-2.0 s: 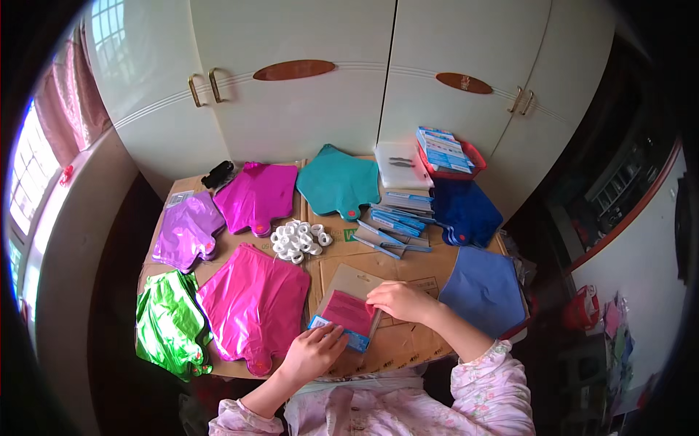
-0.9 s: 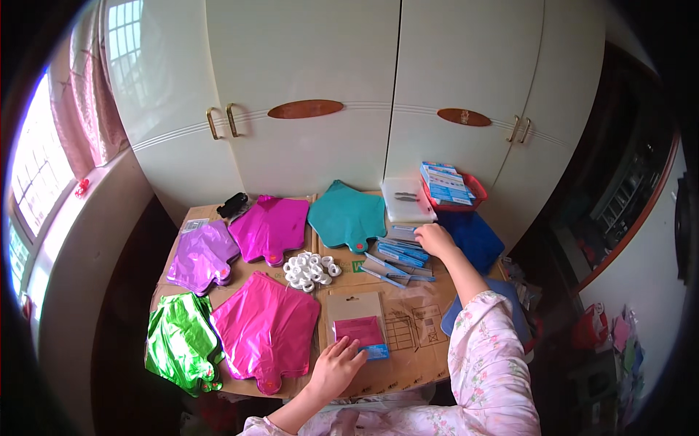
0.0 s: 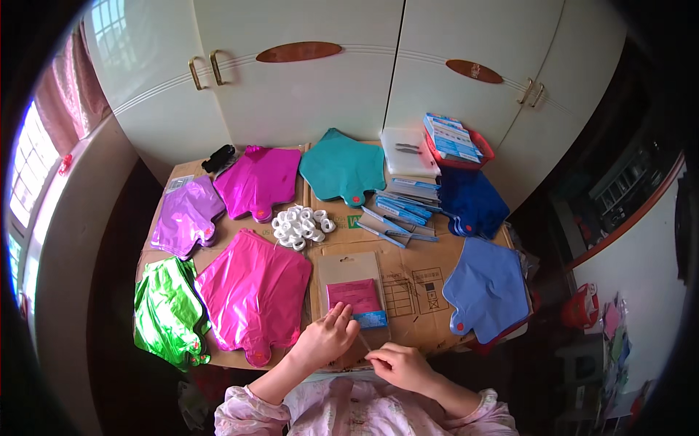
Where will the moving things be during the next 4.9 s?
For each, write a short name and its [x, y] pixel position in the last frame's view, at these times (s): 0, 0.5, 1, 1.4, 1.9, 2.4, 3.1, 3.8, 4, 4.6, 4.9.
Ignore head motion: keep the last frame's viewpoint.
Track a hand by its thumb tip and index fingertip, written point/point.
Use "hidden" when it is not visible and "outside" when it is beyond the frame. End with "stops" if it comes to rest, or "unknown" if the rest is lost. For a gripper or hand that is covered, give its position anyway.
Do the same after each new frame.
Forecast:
thin clear straw: [365, 343] [381, 319] [381, 300] [378, 292] [376, 291] [375, 291] [374, 291] [374, 292] [372, 292] hidden hidden
left hand: [349, 331]/[347, 325] [350, 337]/[353, 327] [350, 338]/[364, 319] [347, 338]/[363, 319] [372, 348]/[374, 339] [375, 343]/[376, 336] [371, 341]/[370, 335] [317, 365]/[329, 350] [328, 356]/[328, 344] [326, 331]/[314, 326] [334, 336]/[321, 329]
right hand: [374, 361]/[369, 356] [375, 350]/[377, 336] [383, 338]/[382, 329] [384, 328]/[380, 321] [394, 327]/[380, 320] [395, 327]/[380, 320] [391, 333]/[381, 321] [383, 336]/[382, 329] [383, 334]/[383, 330] [376, 326]/[378, 303] [381, 319]/[389, 303]

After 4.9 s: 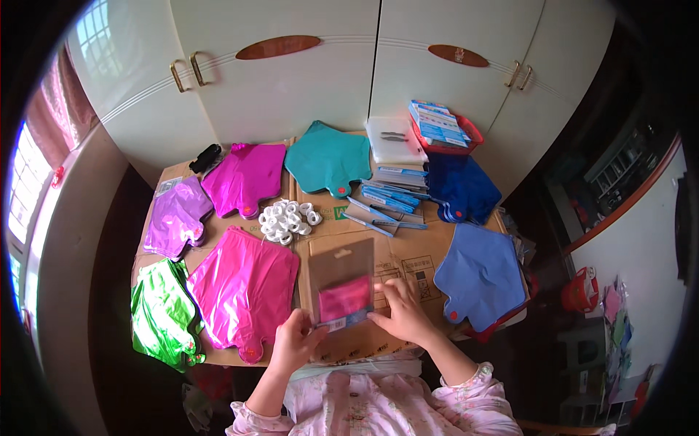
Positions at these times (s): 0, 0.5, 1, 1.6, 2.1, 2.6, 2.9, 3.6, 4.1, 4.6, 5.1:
clear packet with card and folded balloons: [343, 287] [425, 259] [526, 277] [530, 274] [526, 274] hidden hidden hidden hidden hidden hidden
left hand: [326, 329]/[313, 322] [327, 328]/[336, 322] [293, 336]/[301, 334] [283, 359]/[291, 359] [294, 377]/[299, 375] [245, 385]/[245, 382] [250, 393]/[248, 393] [262, 407]/[257, 406] [233, 385]/[238, 384] [229, 376]/[233, 375] [251, 392]/[254, 391]
right hand: [373, 310]/[380, 293] [450, 299]/[444, 304] [544, 290]/[542, 289] [553, 268]/[545, 275] [545, 271]/[539, 277] [548, 262]/[551, 260] [422, 301]/[426, 277] [376, 344]/[375, 309] [356, 316]/[353, 287] [351, 296]/[351, 266] [344, 266]/[349, 236]

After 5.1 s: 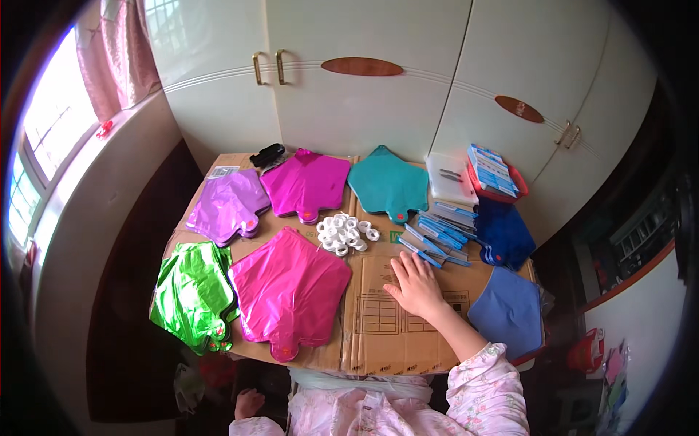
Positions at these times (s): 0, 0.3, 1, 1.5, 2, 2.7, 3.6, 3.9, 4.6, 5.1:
pink star foil balloon: [289, 288] [289, 288] [289, 288] [290, 286] [287, 285] [285, 292] [394, 310] [417, 317] [424, 316] [417, 321]
left hand: [253, 389]/[255, 389] [244, 381]/[246, 380] [221, 366]/[226, 371] [231, 351]/[229, 359] [248, 332]/[244, 325] [276, 329]/[257, 302] [363, 353]/[377, 328] [372, 341]/[378, 306] [390, 346]/[407, 324] [385, 345]/[391, 305]
right hand: [386, 286]/[396, 260] [385, 276]/[393, 253] [371, 246]/[364, 229] [261, 339]/[265, 329] [260, 325]/[265, 324] [283, 282]/[284, 281] [368, 359]/[371, 352] [357, 373]/[371, 358] [374, 373]/[375, 352] [469, 322]/[473, 324]

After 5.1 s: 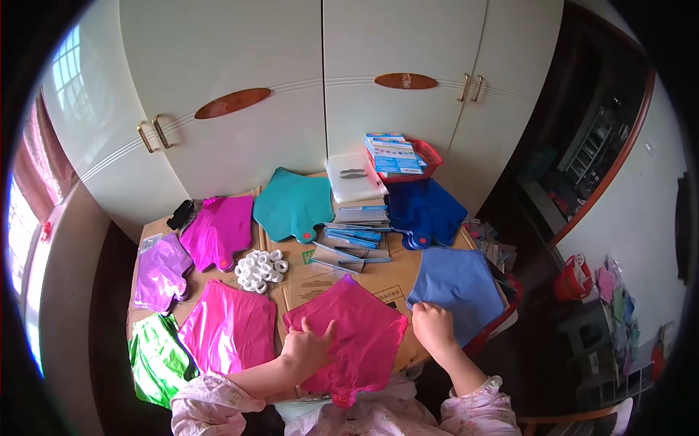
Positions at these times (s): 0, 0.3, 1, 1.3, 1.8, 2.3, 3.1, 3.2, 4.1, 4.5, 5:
light blue star foil balloon: [455, 291] [455, 292] [454, 287] [519, 259] [545, 205] [440, 203] [438, 205] [437, 201] [496, 112] [300, 171] [294, 201]
dark blue star foil balloon: [426, 211] [426, 211] [426, 211] [426, 211] [426, 211] [426, 211] [403, 194] [407, 206] [470, 98] [263, 156] [254, 202]
left hand: [337, 361]/[330, 322] [343, 366]/[322, 329] [410, 326]/[422, 308] [408, 328]/[423, 308] [409, 335]/[424, 309] [411, 334]/[420, 309] [403, 233]/[403, 217] [399, 236]/[403, 221] [402, 229]/[402, 213] [258, 232]/[254, 231] [266, 237]/[264, 239]
right hand: [414, 313]/[420, 314] [418, 308]/[423, 310] [490, 281]/[493, 283] [585, 216]/[582, 215] [578, 148]/[580, 145] [412, 223]/[415, 224] [407, 214]/[410, 219] [413, 211]/[413, 214] [467, 132]/[460, 130] [288, 217]/[287, 220] [286, 233]/[286, 233]

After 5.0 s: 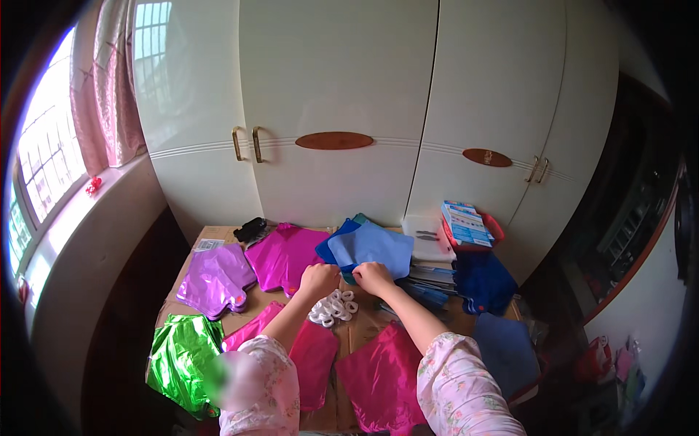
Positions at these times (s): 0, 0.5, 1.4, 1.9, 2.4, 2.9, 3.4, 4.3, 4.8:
light blue star foil balloon: [371, 249] [375, 244] [350, 219] [331, 200] [302, 255] [304, 255] [280, 260] [237, 267] [234, 269]
dark blue star foil balloon: [337, 240] [343, 236] [325, 213] [311, 195] [262, 249] [264, 250] [240, 255] [199, 264] [198, 270]
teal star foil balloon: [359, 259] [355, 266] [422, 200] hidden hidden hidden hidden hidden hidden
magenta star foil balloon: [285, 256] [285, 256] [285, 256] [285, 256] [285, 256] [259, 261] [309, 226] [187, 281] [189, 275]
lilac star foil balloon: [216, 279] [216, 279] [216, 279] [216, 279] [216, 279] [216, 279] [216, 279] [216, 279] [200, 294]
left hand: [337, 275]/[334, 277] [346, 275]/[347, 269] [352, 281]/[346, 268] [287, 275]/[280, 269] [261, 295]/[261, 291] [263, 283]/[265, 281] [278, 287]/[281, 278] [206, 308]/[206, 304] [201, 307]/[200, 301]
right hand: [355, 276]/[355, 275] [356, 268]/[363, 266] [451, 182]/[453, 186] [309, 234]/[307, 232] [275, 286]/[278, 286] [276, 277]/[279, 274] [329, 225]/[332, 231] [225, 306]/[229, 306] [221, 302]/[221, 301]

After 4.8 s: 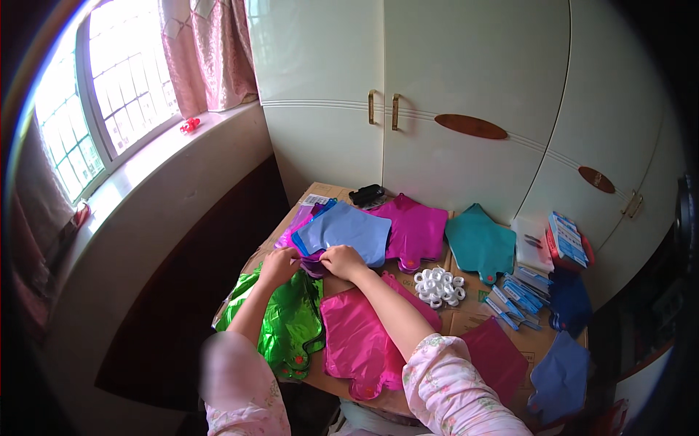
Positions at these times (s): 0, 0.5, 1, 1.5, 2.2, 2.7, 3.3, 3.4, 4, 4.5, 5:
light blue star foil balloon: [345, 231] [346, 232] [347, 230] [327, 256] [291, 304] [272, 311] [272, 308] [272, 307] [285, 295] [359, 330] [463, 364]
dark blue star foil balloon: [309, 223] [311, 224] hidden hidden [245, 313] hidden hidden hidden hidden hidden hidden
magenta star foil balloon: [295, 227] [297, 226] [300, 221] [276, 253] [230, 319] [214, 319] hidden hidden hidden hidden [430, 362]
lilac star foil balloon: [300, 249] [306, 251] [308, 249] [379, 174] [349, 240] [322, 299] [326, 302] [326, 301] [330, 296] [407, 278] hidden
green star foil balloon: [280, 320] [280, 320] [280, 320] [280, 320] [280, 320] [280, 320] [252, 379] [257, 374] [252, 346] [411, 198] [453, 360]
left hand: [300, 261]/[299, 256] [308, 266]/[313, 262] [305, 257]/[289, 255] [313, 265]/[287, 253] [258, 324]/[258, 306] [245, 323]/[244, 305] [248, 364]/[249, 358] [257, 364]/[259, 356] [261, 344]/[240, 325] [265, 345]/[240, 315] [442, 404]/[446, 379]
right hand: [322, 261]/[321, 260] [321, 259]/[324, 254] [320, 255]/[326, 254] [407, 173]/[407, 182] [274, 355]/[278, 353] [276, 364]/[279, 363] [271, 350]/[270, 344] [272, 350]/[271, 344] [274, 327]/[272, 324] [458, 219]/[457, 219] [448, 427]/[454, 424]

